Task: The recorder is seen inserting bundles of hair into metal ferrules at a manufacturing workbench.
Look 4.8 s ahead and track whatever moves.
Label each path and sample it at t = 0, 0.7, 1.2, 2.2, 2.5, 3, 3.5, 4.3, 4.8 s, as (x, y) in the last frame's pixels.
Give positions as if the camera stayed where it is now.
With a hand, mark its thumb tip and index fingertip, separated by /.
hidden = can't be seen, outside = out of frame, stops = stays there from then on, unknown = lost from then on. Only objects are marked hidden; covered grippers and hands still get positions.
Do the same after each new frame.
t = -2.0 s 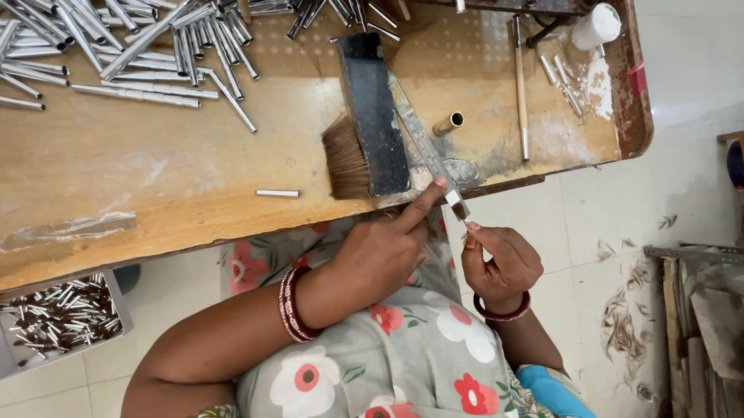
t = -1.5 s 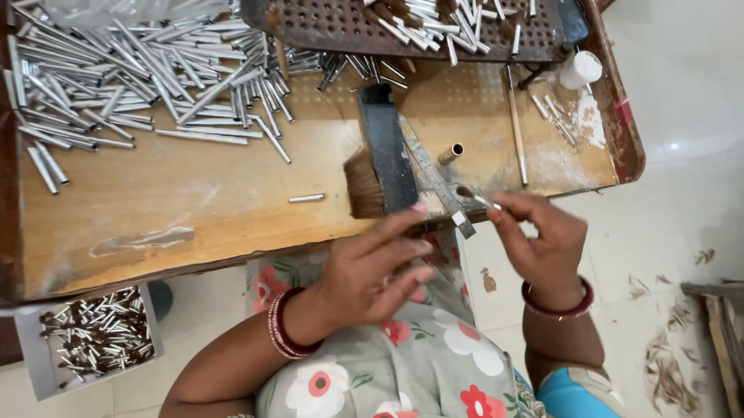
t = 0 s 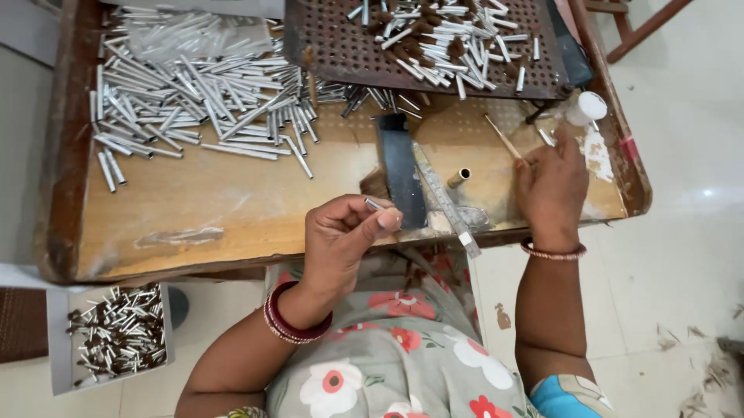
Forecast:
metal ferrule with brown bristles: (375, 206) (372, 208) (395, 228) (415, 255) (414, 259) (424, 249) (473, 257) (482, 265) (436, 238)
wooden stick with metal tip: (510, 146) (431, 235) (471, 159) (490, 164) stops
left hand: (387, 217)/(388, 209) (380, 217)/(382, 214) (405, 235)/(404, 229) (402, 243)/(407, 241) (398, 240)/(406, 246) (419, 261)/(423, 245) (448, 290)/(444, 263) (448, 283)/(444, 271) (433, 247)/(431, 235)
right hand: (521, 160)/(528, 158) (447, 243)/(452, 236) (463, 212)/(480, 196) (409, 274)/(423, 249) (420, 265)/(430, 255) (425, 261)/(436, 252) (469, 273)/(482, 264) (489, 275)/(488, 268) (442, 259)/(446, 252)

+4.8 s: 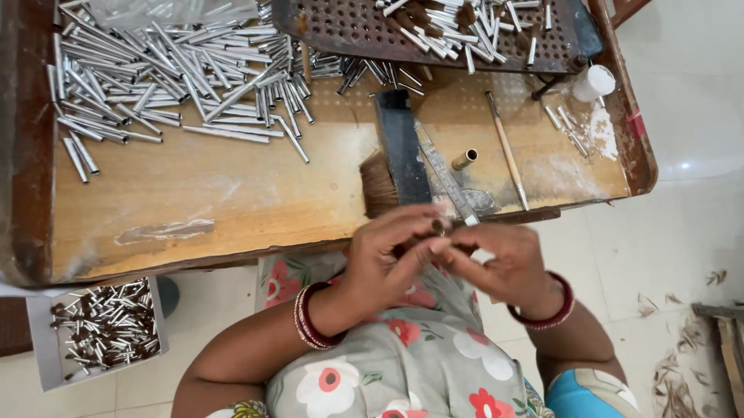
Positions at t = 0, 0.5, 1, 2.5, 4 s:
short brass tube: (465, 159) (465, 159) (465, 159) (465, 159) (480, 158)
small tuft of brown hair: hidden hidden (387, 210) (447, 232) (481, 153)
left hand: (442, 242)/(439, 229) (386, 228)/(387, 176) (336, 198)/(296, 142) (444, 228)/(439, 233) (374, 166)/(362, 176)
right hand: (448, 251)/(452, 244) (451, 142)/(461, 126) (393, 217)/(395, 205) (446, 236)/(453, 226) (461, 164)/(475, 157)

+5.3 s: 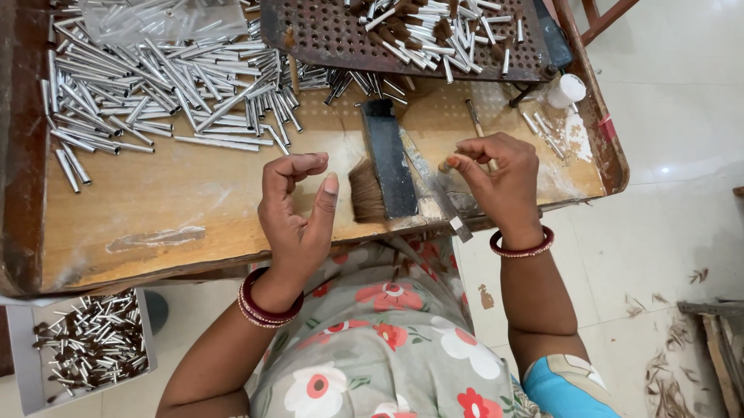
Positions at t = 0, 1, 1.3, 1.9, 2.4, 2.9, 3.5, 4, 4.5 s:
silver metal ferrule: (278, 142) (278, 142) (278, 142) (282, 155) (357, 194) (438, 236) (428, 236) (425, 240) (422, 239)
small tuft of brown hair: (445, 165) (446, 213) (439, 220) (482, 206) (478, 211) (455, 229) (445, 235) stops
left hand: (332, 179)/(314, 162) (438, 211)/(433, 222) (437, 217)/(434, 228) (273, 148)/(282, 143) (285, 114)/(289, 101) (435, 231)/(438, 224) (400, 240)/(418, 225) (407, 245)/(415, 230) (405, 241)/(411, 230)
right hand: (447, 159)/(461, 148) (472, 223)/(467, 213) (437, 229)/(448, 218) (494, 206)/(498, 197) (488, 211)/(492, 202) (473, 230)/(471, 220) (465, 234)/(453, 227) (440, 242)/(448, 232) (451, 243)/(458, 229)

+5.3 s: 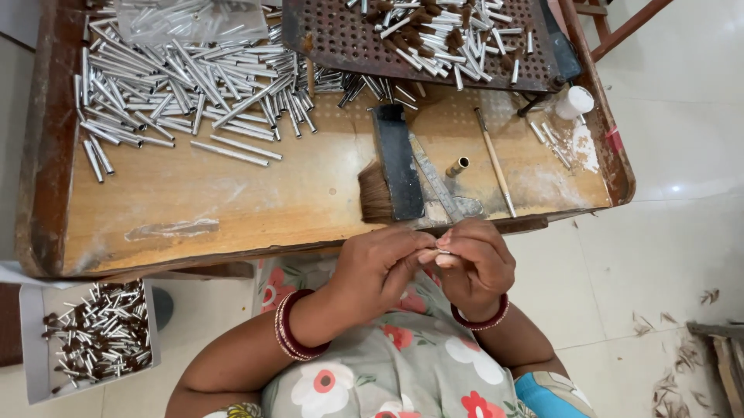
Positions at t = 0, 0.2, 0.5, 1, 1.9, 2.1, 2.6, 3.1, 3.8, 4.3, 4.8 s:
wooden stick with metal tip: (495, 163) (495, 163) (495, 163) (502, 148) (473, 220) (469, 164) (462, 156) stops
silver metal ferrule: (438, 251) (471, 230) (443, 223) (386, 194) (363, 199) (402, 220) (426, 247) (421, 257) (444, 262) (477, 260) (475, 256)
small tuft of brown hair: (445, 251) hidden hidden hidden (347, 188) (390, 212) hidden hidden (437, 244) (470, 252) (466, 248)
left hand: (428, 257)/(437, 243) (331, 187)/(344, 174) (421, 231)/(427, 218) (370, 195)/(376, 185) (360, 199)/(363, 192) (397, 222)/(404, 211) (412, 240)/(418, 232) (404, 231)/(410, 238) (441, 266)/(430, 259) (431, 297)/(430, 276) (447, 272)/(443, 262)
right hand: (435, 260)/(447, 239) (472, 240)/(476, 229) (434, 236)/(443, 231) (512, 168)/(520, 164) (459, 218)/(469, 213) (474, 197)/(484, 182) (429, 257)/(437, 245) (429, 267)/(440, 254) (443, 277)/(461, 260) (489, 274)/(486, 263) (480, 268)/(487, 263)

